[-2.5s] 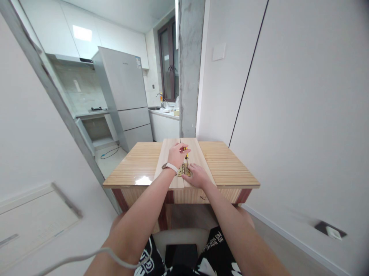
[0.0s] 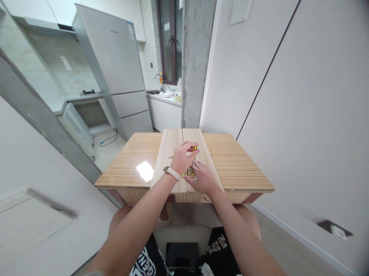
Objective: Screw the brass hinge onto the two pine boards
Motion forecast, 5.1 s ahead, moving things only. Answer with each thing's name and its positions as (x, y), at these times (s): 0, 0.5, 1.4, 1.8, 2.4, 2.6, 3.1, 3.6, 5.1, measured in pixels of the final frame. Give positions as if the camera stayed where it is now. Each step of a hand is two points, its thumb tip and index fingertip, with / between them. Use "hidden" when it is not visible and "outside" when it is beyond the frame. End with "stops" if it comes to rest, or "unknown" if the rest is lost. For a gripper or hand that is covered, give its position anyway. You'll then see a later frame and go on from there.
yellow and black screwdriver: (194, 156) (194, 151) (192, 150) (192, 149) (192, 146) (193, 146) (194, 145) (194, 143) (190, 144)
left hand: (199, 150)/(200, 146) (198, 146)/(199, 142) (196, 145)/(198, 142) (197, 145)/(198, 141) (197, 143)/(199, 139) stops
right hand: (186, 177)/(189, 166) (186, 175)/(189, 162) (187, 191)/(182, 182) (187, 190)/(182, 181) (186, 185)/(182, 177) (185, 184)/(182, 176) (185, 181)/(185, 176) stops

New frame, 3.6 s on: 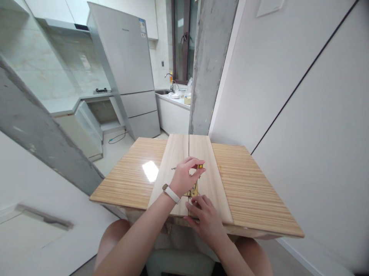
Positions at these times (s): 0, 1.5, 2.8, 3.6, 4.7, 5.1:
yellow and black screwdriver: (199, 172) (194, 173) (197, 179) (196, 182) stops
left hand: (205, 169)/(206, 164) (201, 170)/(203, 165) (200, 179)/(200, 166) (195, 211)/(190, 184) (193, 212)/(189, 189) (192, 212)/(189, 189)
right hand: (188, 217)/(186, 206) (185, 214)/(183, 205) (201, 181)/(200, 169) (199, 184)/(197, 183) (195, 181)/(197, 179) (198, 181)/(198, 178)

